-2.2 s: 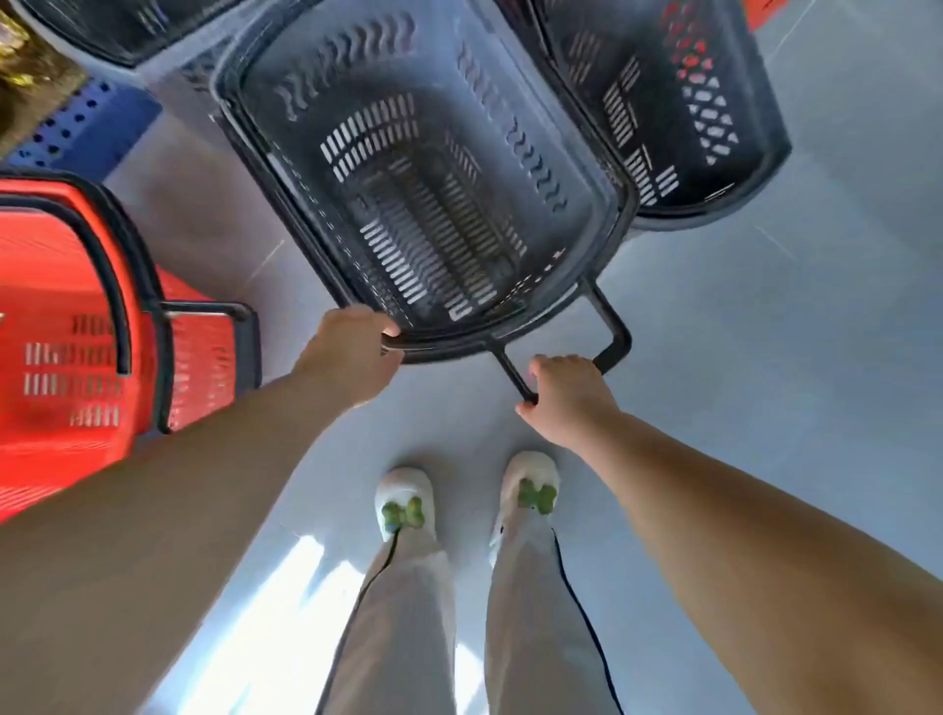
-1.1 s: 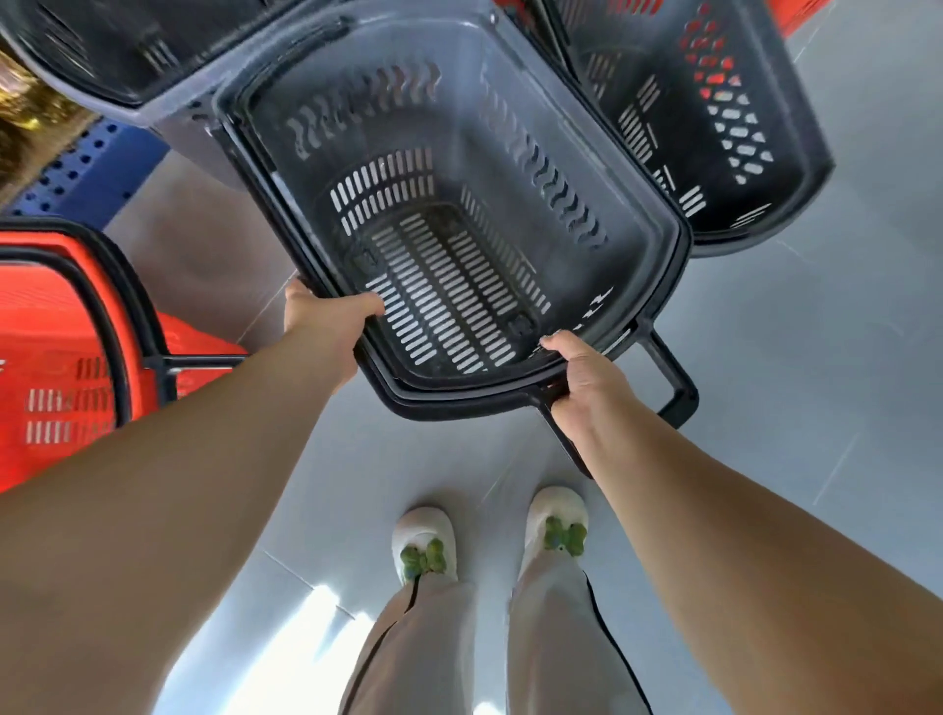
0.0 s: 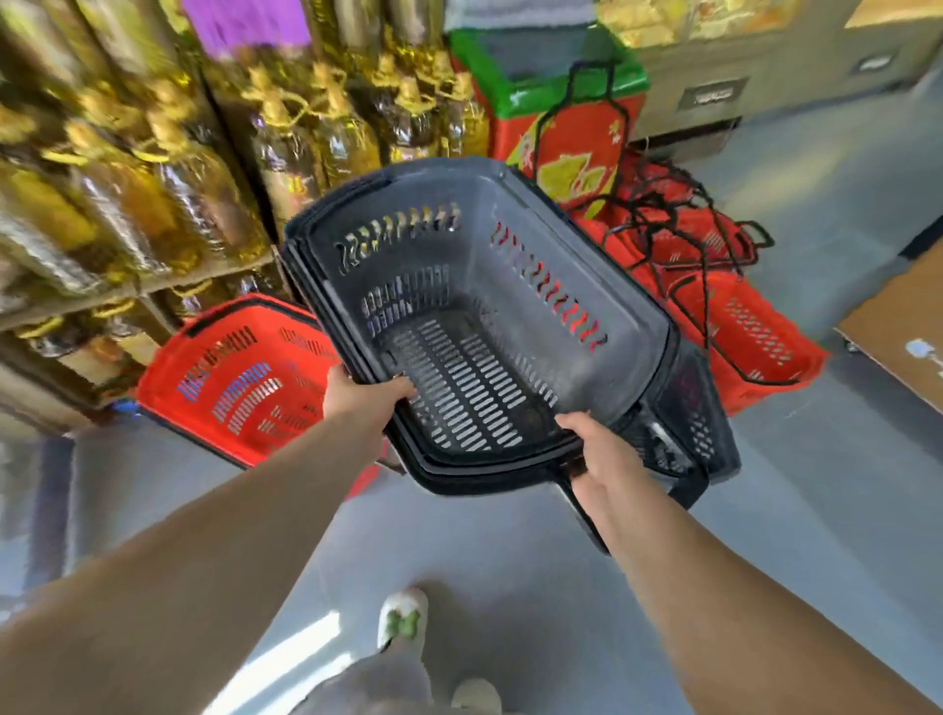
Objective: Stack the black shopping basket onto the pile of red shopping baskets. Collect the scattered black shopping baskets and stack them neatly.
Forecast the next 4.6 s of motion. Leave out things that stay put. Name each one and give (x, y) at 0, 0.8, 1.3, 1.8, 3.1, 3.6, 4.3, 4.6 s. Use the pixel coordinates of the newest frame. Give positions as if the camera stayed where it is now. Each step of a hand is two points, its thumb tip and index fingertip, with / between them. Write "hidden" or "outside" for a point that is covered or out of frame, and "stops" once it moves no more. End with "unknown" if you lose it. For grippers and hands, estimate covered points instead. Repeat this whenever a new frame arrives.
black shopping basket with wavy slots: (479, 324) (253, 323) (288, 365) (299, 396) (274, 380) stops
left hand: (412, 387)/(377, 364) (145, 350)/(114, 343) (218, 387)/(189, 389) (239, 432)/(234, 436) (504, 270)/(511, 274) (607, 238)/(612, 244) (612, 206)/(612, 209) (596, 227)/(596, 230)
right hand: (548, 421)/(548, 418) (265, 338)/(266, 333) (312, 366)/(322, 374) (329, 402)/(349, 411) (584, 315)/(584, 323) (685, 272)/(681, 278) (649, 223)/(656, 228) (634, 245)/(644, 246)

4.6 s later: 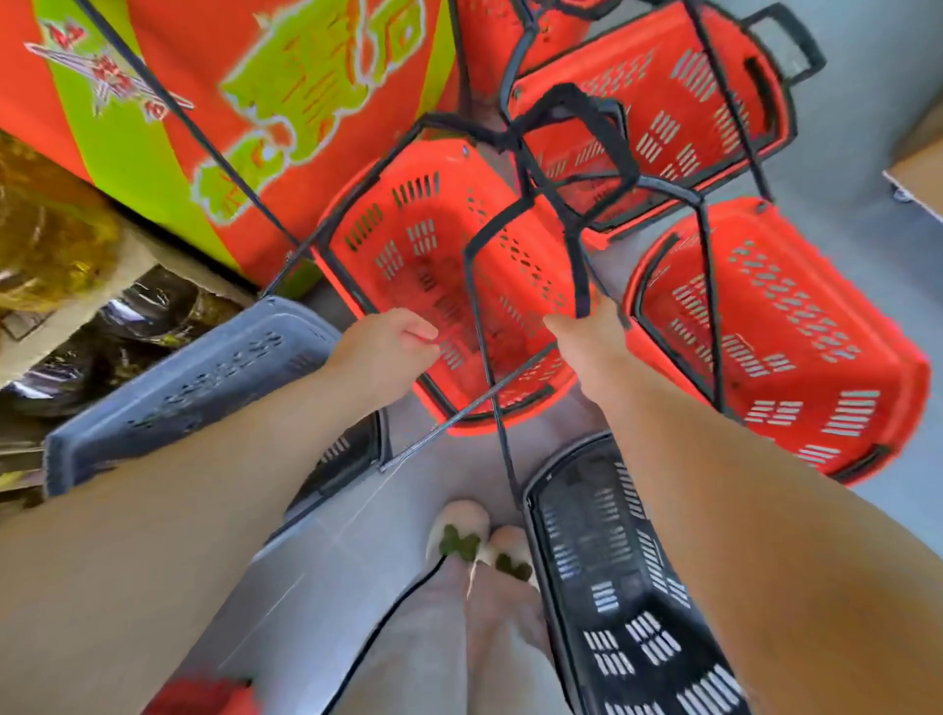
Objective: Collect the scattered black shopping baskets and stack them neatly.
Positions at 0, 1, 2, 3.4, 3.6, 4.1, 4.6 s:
black shopping basket with oval holes: (206, 413) (194, 451) (313, 382) (370, 410) (359, 413) (288, 453) (132, 504)
left hand: (433, 345)/(437, 340) (160, 432)/(109, 383) (97, 609)/(109, 599) (195, 602)/(178, 600) (197, 619)/(181, 599) outside outside
right hand: (549, 316)/(574, 311) (301, 543)/(302, 479) (226, 592)/(209, 550) (291, 670)/(273, 633) (292, 665)/(273, 635) outside outside

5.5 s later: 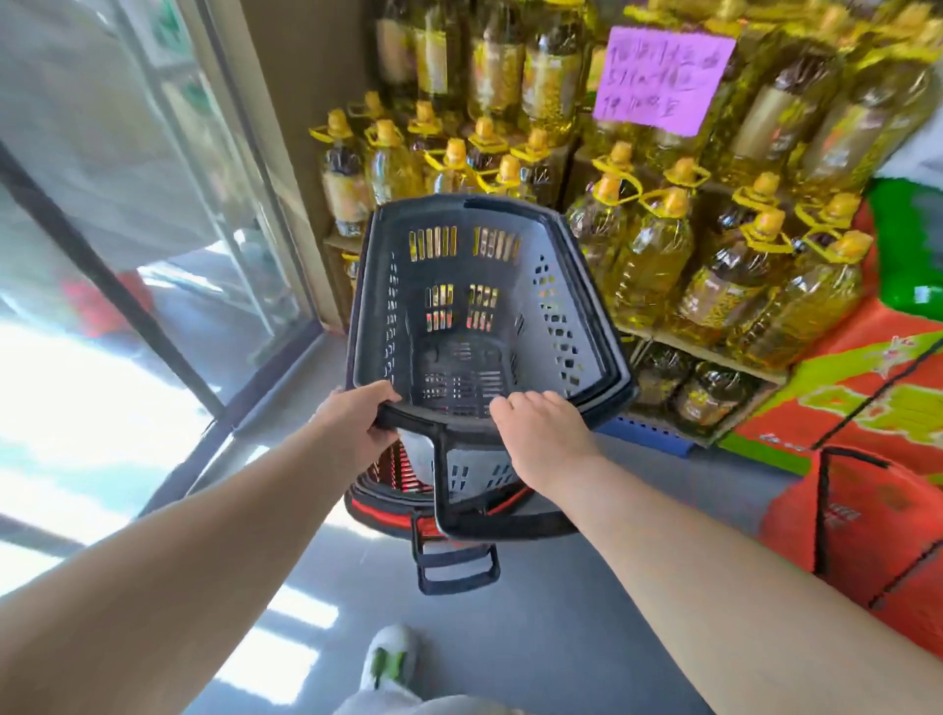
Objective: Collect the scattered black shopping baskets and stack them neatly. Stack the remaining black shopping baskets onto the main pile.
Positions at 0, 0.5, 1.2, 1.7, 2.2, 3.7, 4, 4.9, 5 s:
black shopping basket with oval holes: (483, 324) (431, 336) (427, 306) (430, 371) (433, 404) hidden hidden hidden hidden
left hand: (398, 396)/(390, 387) (361, 399)/(359, 394) (374, 342)/(366, 339) (379, 431)/(376, 428) (372, 468)/(357, 462) outside outside outside outside
right hand: (522, 421)/(503, 419) (457, 423)/(440, 421) (462, 353)/(447, 353) (462, 448)/(446, 441) (446, 511)/(454, 486) outside outside outside outside

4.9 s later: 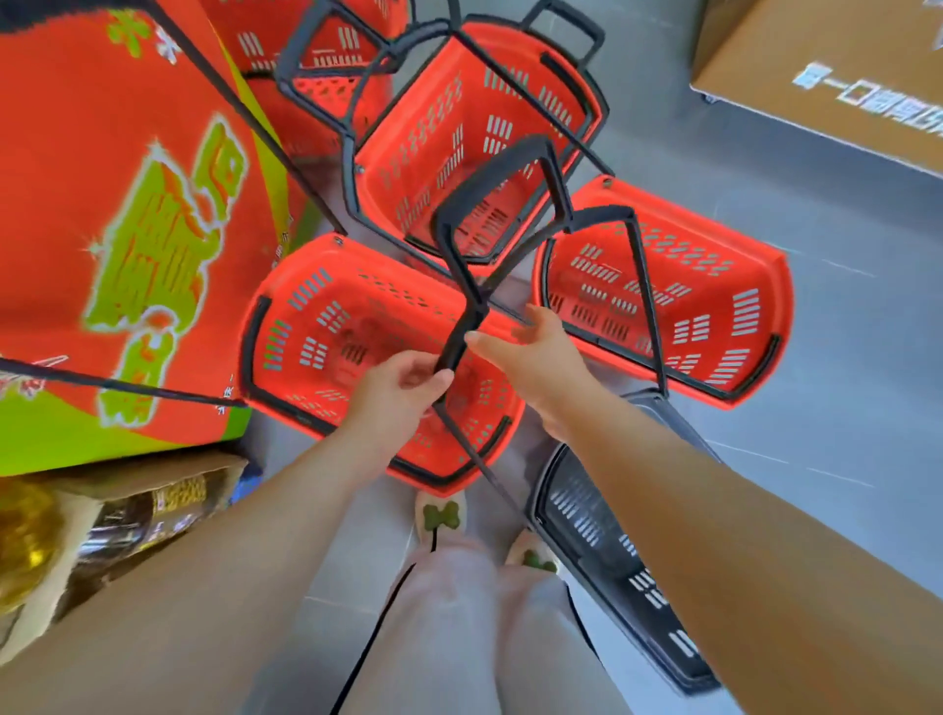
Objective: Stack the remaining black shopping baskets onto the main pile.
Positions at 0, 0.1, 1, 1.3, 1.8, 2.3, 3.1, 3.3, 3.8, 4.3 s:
black shopping basket with oval holes: (619, 545) (626, 554) outside (797, 671) (719, 592) (687, 560) (763, 610) (881, 697) outside outside
left hand: (445, 377)/(447, 370) (474, 410)/(474, 399) outside outside (713, 660)/(697, 652) (591, 593)/(549, 563) (682, 615)/(660, 594) (767, 704)/(724, 659) outside outside
right hand: (469, 330)/(519, 308) (472, 324)/(517, 314) outside outside (754, 703)/(747, 693) (638, 656)/(636, 632) outside/(754, 697) outside outside outside

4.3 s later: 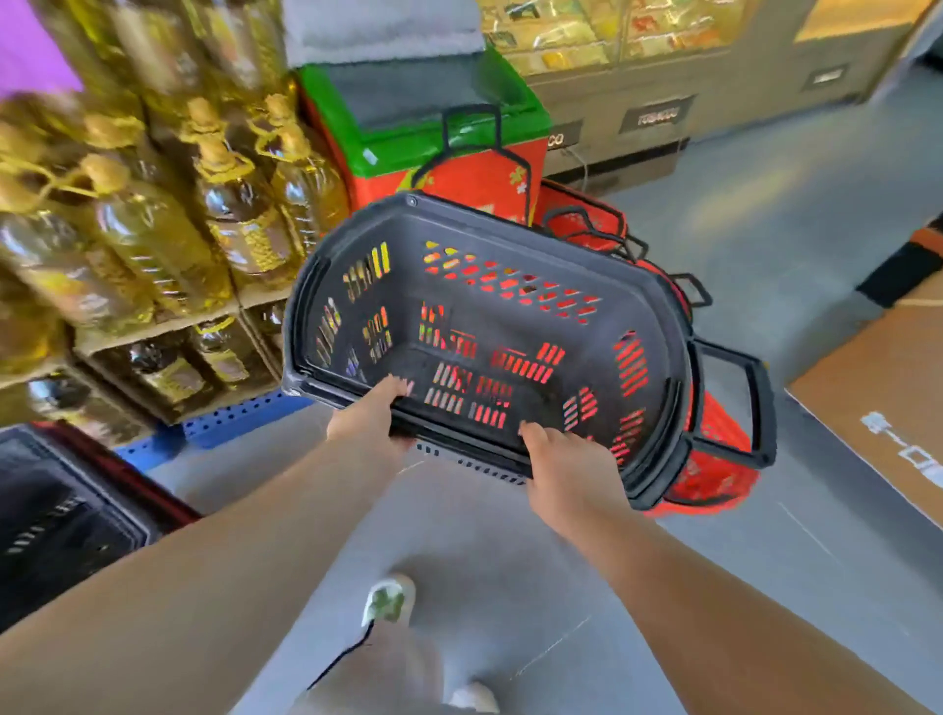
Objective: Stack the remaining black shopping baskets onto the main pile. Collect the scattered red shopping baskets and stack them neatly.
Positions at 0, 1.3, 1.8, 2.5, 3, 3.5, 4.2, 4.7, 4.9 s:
black shopping basket with oval holes: (486, 346) outside outside outside outside outside outside hidden hidden
left hand: (407, 388)/(403, 389) outside outside outside outside outside (35, 699)/(82, 660) (373, 398)/(386, 388) (437, 327)/(447, 319)
right hand: (534, 469)/(527, 434) outside outside outside outside outside outside (458, 486)/(475, 463) (508, 406)/(516, 390)

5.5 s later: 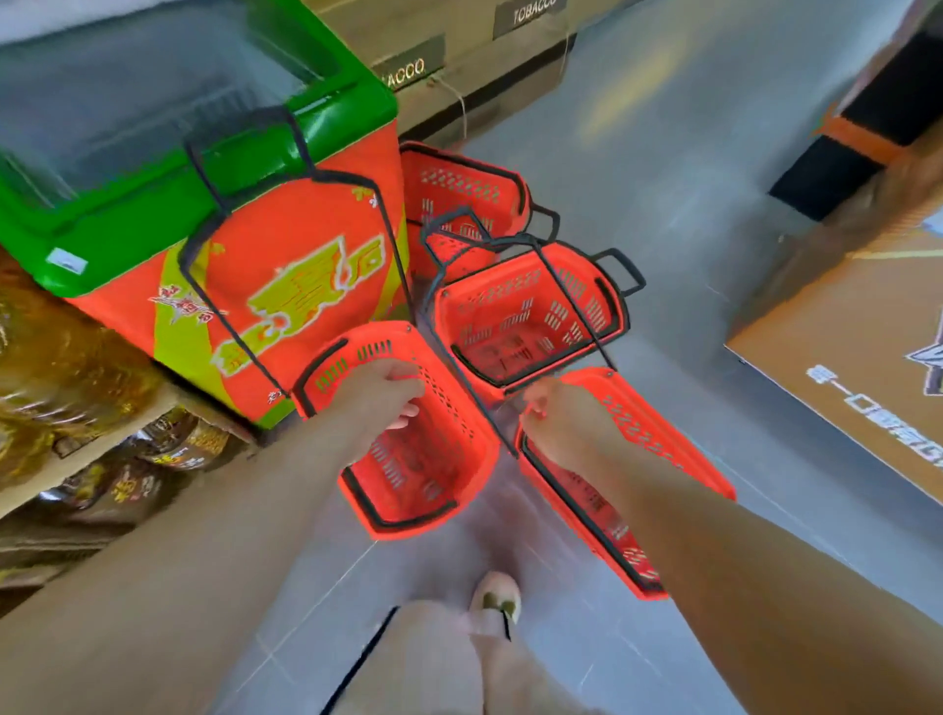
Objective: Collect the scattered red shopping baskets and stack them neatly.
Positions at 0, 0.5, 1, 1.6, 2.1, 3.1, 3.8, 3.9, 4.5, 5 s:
red shopping basket with black handles: (626, 472) (626, 472) (636, 452) (643, 472) (596, 450) (603, 462) (630, 479) (644, 464) (639, 382) (516, 405)
left hand: (426, 384)/(424, 370) (437, 332)/(412, 316) (449, 326)/(452, 322) (549, 475)/(550, 449) (608, 532)/(616, 525) (573, 497)/(556, 506) (636, 487)/(624, 480) (657, 481)/(639, 469) (672, 422)/(664, 428) (569, 606)/(567, 643)
right hand: (534, 412)/(528, 406) (497, 345)/(495, 338) (487, 336)/(495, 332) (596, 403)/(603, 399) (700, 571)/(711, 574) (620, 565)/(622, 548) (669, 581)/(672, 565) (695, 585)/(700, 565) (781, 548)/(777, 528) (763, 654)/(745, 627)

